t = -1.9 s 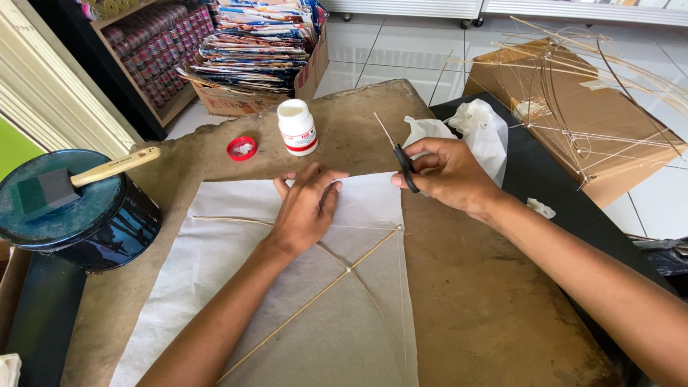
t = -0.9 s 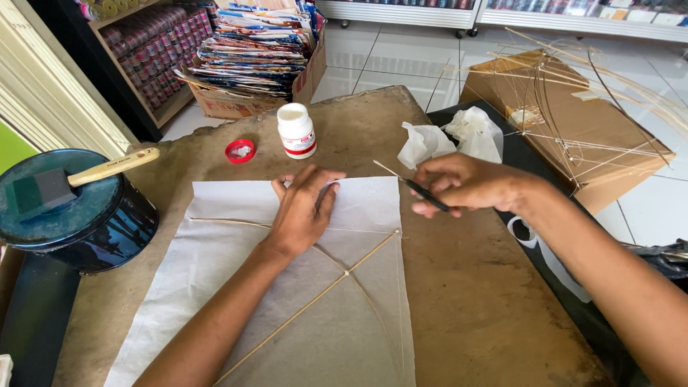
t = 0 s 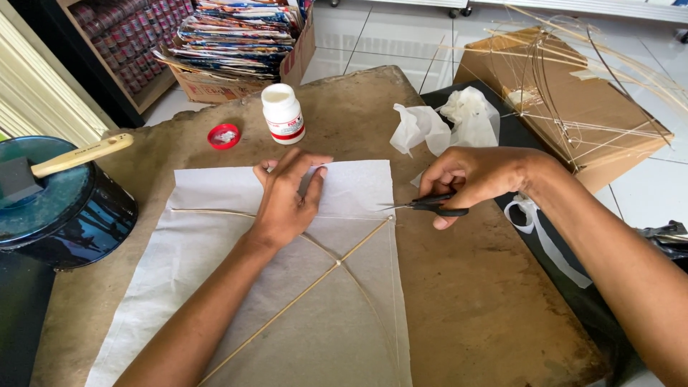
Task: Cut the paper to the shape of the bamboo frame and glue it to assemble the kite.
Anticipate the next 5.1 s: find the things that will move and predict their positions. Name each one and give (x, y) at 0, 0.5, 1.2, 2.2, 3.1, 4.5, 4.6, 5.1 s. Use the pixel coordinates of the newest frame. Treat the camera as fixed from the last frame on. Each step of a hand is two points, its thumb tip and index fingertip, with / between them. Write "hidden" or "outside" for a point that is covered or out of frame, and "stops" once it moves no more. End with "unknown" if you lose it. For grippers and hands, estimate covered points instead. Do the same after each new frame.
left hand: (321, 173)/(332, 162) (320, 171)/(330, 162) (322, 175)/(335, 163) (341, 173)/(349, 171) stops
right hand: (436, 228)/(423, 213) (431, 232)/(426, 218) (429, 246)/(422, 219) (429, 237)/(426, 217) (432, 233)/(424, 214) (425, 232)/(417, 213) stops

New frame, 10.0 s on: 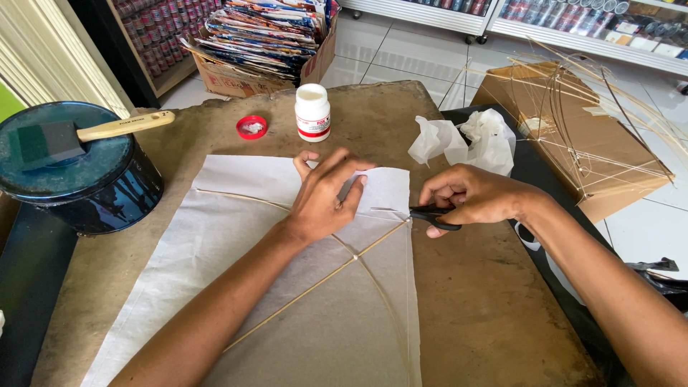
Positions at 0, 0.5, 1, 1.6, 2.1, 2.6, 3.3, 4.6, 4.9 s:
black-handled scissors: (424, 214) (419, 216) (414, 216) (411, 214) (409, 215) (407, 218) (399, 217) (390, 214) (387, 212)
left hand: (360, 179)/(374, 169) (362, 178)/(375, 164) (362, 175)/(369, 160) (361, 174)/(369, 162) (363, 176)/(361, 165) (363, 176)/(360, 163) (362, 177)/(359, 163) (318, 166)/(327, 154) (319, 164)/(327, 153)
right hand: (426, 235)/(424, 221) (423, 238)/(420, 221) (416, 237)/(415, 220) (410, 238)/(411, 219) (406, 235)/(421, 222) (403, 235)/(417, 220) (399, 235)/(414, 218) (396, 237)/(397, 214) (394, 235)/(396, 216)

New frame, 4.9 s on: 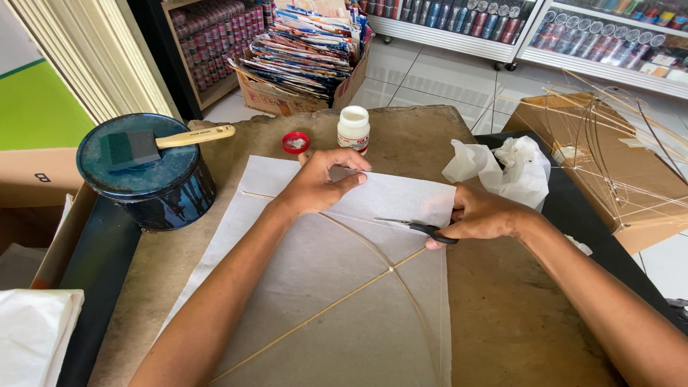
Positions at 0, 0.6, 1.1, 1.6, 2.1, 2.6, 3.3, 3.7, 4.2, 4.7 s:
black-handled scissors: (421, 228) (412, 222) (410, 221) (404, 219) (398, 218) (401, 219) (422, 216) (418, 216) (428, 220) (414, 216)
left hand: (362, 179)/(370, 169) (360, 176)/(368, 164) (361, 175)/(369, 165) (359, 175)/(367, 164) (359, 175)/(366, 165) (356, 179)/(363, 165) (350, 173)/(359, 159) (377, 183)/(365, 179) (396, 176)/(391, 176) (405, 178)/(400, 177)
right hand: (428, 250)/(429, 232) (417, 241)/(426, 225) (400, 245)/(416, 196) (414, 240)/(418, 212) (404, 240)/(410, 223) (407, 243)/(415, 215) (435, 247)/(436, 220) (425, 242)/(430, 221) (435, 252)/(436, 225) (417, 246)/(433, 230)

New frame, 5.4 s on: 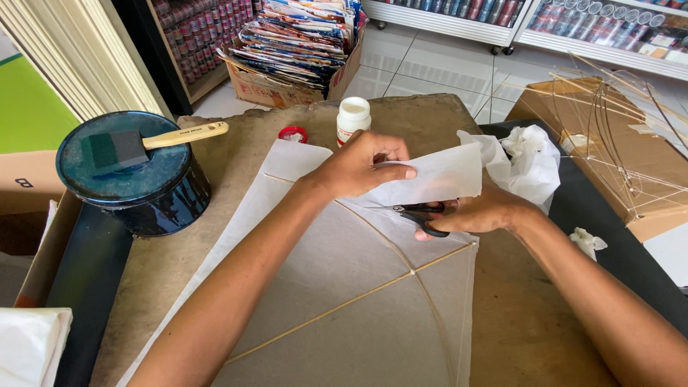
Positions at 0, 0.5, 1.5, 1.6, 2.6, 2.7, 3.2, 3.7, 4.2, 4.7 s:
black-handled scissors: (413, 214) (412, 215) (408, 212) (405, 213) (399, 210) (397, 209) (411, 213) stops
left hand: (411, 174)/(407, 171) (412, 174)/(407, 172) (415, 172)/(411, 169) (415, 171)/(411, 170) (417, 171)/(412, 168) (418, 171)/(413, 168) (377, 173)/(372, 157) (373, 167)/(379, 162) (371, 167)/(377, 162) (368, 159)/(373, 151)
right hand: (408, 241)/(429, 225) (415, 241)/(439, 229) (406, 232)/(434, 224) (401, 230)/(430, 222) (395, 228)/(422, 223) (392, 227)/(420, 222) (411, 231)/(439, 224) stops

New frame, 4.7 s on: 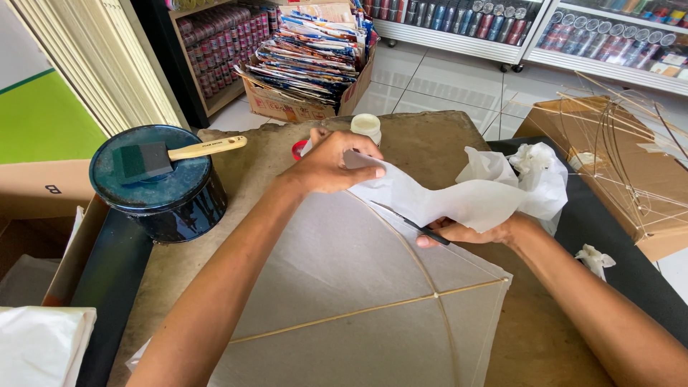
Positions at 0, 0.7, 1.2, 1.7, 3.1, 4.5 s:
white kite paper with bamboo frame: (365, 298) (367, 298) (368, 298) (369, 298) (376, 311) (376, 315)
left hand: (378, 173)/(383, 165) (378, 168)/(381, 165) (379, 171)/(383, 167) (380, 173)/(382, 169) (352, 171)/(351, 146) (385, 173)/(381, 165)
right hand: (415, 242)/(446, 238) (410, 236)/(437, 234) (392, 236)/(428, 234) (398, 237)/(421, 239) (452, 243)/(459, 228) (475, 249)/(467, 191)

